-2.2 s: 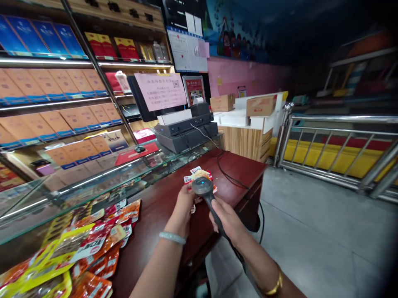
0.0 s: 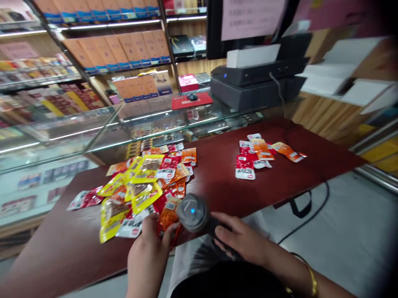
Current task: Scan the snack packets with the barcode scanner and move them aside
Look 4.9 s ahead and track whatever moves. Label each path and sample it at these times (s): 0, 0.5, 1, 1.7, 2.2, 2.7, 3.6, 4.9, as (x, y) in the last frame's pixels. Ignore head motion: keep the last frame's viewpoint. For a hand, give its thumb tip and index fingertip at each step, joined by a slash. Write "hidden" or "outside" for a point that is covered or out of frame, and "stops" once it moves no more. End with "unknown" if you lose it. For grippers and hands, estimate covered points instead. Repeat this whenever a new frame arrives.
gray handheld barcode scanner: (203, 220) (250, 200) (263, 182) (241, 189) (197, 209) (200, 208) (250, 179) (243, 173)
orange snack packet: (170, 214) (207, 191) (231, 178) (282, 148) stops
yellow snack packet: (145, 195) (145, 195) (145, 195) (145, 195) (145, 195) (170, 189) (214, 179) (257, 147)
orange snack packet: (188, 156) (188, 156) (188, 156) (188, 156) (188, 156) (188, 156) (188, 156) (210, 149)
left hand: (170, 222)/(159, 219) (209, 194)/(199, 190) (241, 178)/(230, 174) (210, 205)/(207, 194) (136, 200)/(133, 213) unknown
right hand: (215, 227)/(201, 221) (267, 209)/(249, 215) (279, 189)/(258, 188) (253, 197)/(243, 203) (207, 215)/(199, 213) (210, 215)/(201, 212) (269, 187)/(251, 192) (255, 179)/(244, 186)

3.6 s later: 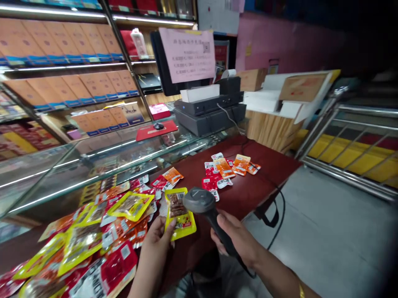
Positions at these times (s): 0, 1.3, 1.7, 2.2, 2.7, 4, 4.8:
gray handheld barcode scanner: (206, 208) (203, 202) (207, 202) (215, 195) (227, 185) (210, 202) (233, 173)
yellow snack packet: (180, 212) (224, 169) stops
orange snack packet: (172, 176) (177, 177) (179, 196) (191, 191) (209, 169) (241, 163) (241, 163)
red and white snack packet: (159, 185) (159, 185) (159, 185) (159, 185) (159, 185) (186, 194) (214, 164)
left hand: (179, 219)/(173, 228) (186, 186)/(181, 177) (181, 199)/(172, 194) (190, 196)/(185, 194) (210, 180)/(204, 178) (186, 200)/(177, 197) (213, 172)/(208, 171)
right hand: (220, 214)/(211, 221) (210, 207)/(207, 214) (214, 206)/(208, 211) (224, 202)/(217, 210) (236, 191)/(232, 201) (219, 208)/(217, 217) (242, 178)/(238, 190)

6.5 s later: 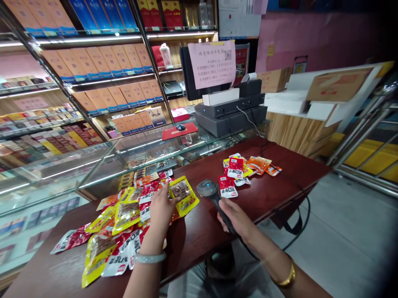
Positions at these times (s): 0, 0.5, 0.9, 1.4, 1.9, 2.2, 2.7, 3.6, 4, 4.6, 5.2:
gray handheld barcode scanner: (213, 195) (220, 190) (232, 183) (257, 172) (223, 203) (217, 214) (225, 207) (254, 184) (226, 196) (224, 197) (245, 184)
yellow snack packet: (182, 195) (198, 189) (211, 179) (247, 158) (250, 154) stops
orange snack packet: hidden (188, 214) (188, 214) (188, 214) (184, 218) (187, 207) (199, 201) (245, 163) stops
red and white snack packet: hidden hidden (171, 190) (171, 190) (171, 190) (171, 190) (171, 190) (171, 190) (171, 188) (189, 187) (219, 175)
left hand: (175, 197)/(168, 182) (188, 188)/(184, 177) (203, 175)/(196, 165) (234, 163)/(224, 153) (177, 222)/(174, 212) (184, 216)/(176, 212) (201, 206)/(193, 203) (219, 181)/(214, 174) (170, 192)/(162, 191) (180, 191)/(176, 190) (213, 179)/(211, 179)
right hand: (219, 200)/(218, 208) (229, 196)/(224, 204) (241, 187)/(236, 198) (264, 176)/(256, 183) (231, 209)/(226, 215) (226, 221)/(223, 230) (235, 214)/(226, 217) (261, 190)/(252, 193) (234, 202)/(227, 204) (232, 203)/(225, 205) (256, 189)/(247, 197)

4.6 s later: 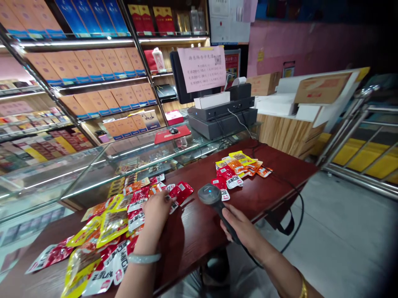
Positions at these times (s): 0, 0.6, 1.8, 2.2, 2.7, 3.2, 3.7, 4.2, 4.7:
gray handheld barcode scanner: (215, 201) (235, 187) (212, 197) (217, 198) (237, 188) (254, 180) (237, 187) (215, 198) (220, 199)
red and white snack packet: (180, 193) (211, 179) (245, 162) (245, 162) (245, 162) hidden hidden hidden hidden
red and white snack packet: hidden (177, 196) (183, 192) (196, 194) (213, 184) (243, 158) (247, 162) stops
red and white snack packet: hidden hidden hidden (168, 190) (168, 190) (168, 190) (168, 190) (175, 192) (195, 208)
left hand: (172, 197)/(167, 196) (205, 183)/(203, 183) (179, 200)/(171, 195) (192, 198)/(189, 191) (211, 189)/(209, 185) (241, 165)/(235, 161) (200, 187)/(196, 179) (190, 203)/(181, 191) (195, 206)/(187, 206)
right hand: (222, 208)/(217, 210) (245, 192)/(238, 200) (219, 202)/(215, 207) (225, 204)/(218, 206) (246, 194)/(242, 203) (261, 186)/(255, 194) (244, 192)/(242, 202) (221, 203)/(221, 212) (226, 204)/(220, 208)

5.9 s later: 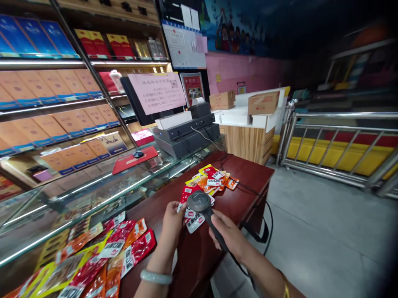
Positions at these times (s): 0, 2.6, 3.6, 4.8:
gray handheld barcode scanner: (205, 209) (205, 212) (192, 224) (191, 238)
red and white snack packet: (187, 199) (211, 182) hidden hidden
red and white snack packet: (138, 251) (179, 209) (222, 172) (222, 172)
orange snack packet: (137, 231) (137, 231) hidden (166, 252)
left hand: (186, 202)/(180, 206) (183, 205)/(180, 201) (162, 228)/(150, 217) (159, 253)/(149, 249)
right hand: (213, 213)/(205, 216) (213, 216)/(205, 217) (198, 231)/(195, 231) (198, 246)/(193, 242)

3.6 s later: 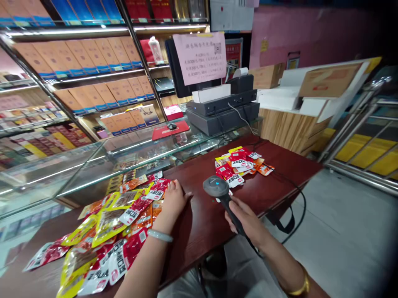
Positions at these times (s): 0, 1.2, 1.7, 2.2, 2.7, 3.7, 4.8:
gray handheld barcode scanner: (221, 194) (220, 205) (224, 205) (236, 199) (268, 193) (205, 207) (249, 196)
orange snack packet: hidden (193, 210) (196, 198) (211, 190) (228, 186) (261, 179) (261, 179)
red and white snack packet: (159, 189) (159, 189) (159, 189) (159, 189) (159, 189) (177, 193) (241, 202)
left hand: (190, 191)/(179, 180) (188, 209)/(180, 204) (194, 201)/(187, 200) (211, 192)/(202, 191) unknown
right hand: (230, 200)/(222, 201) (229, 212)/(220, 209) (234, 214)/(224, 210) (248, 208)/(234, 204) (279, 202)/(264, 198) (212, 214)/(207, 211) (259, 206)/(245, 204)

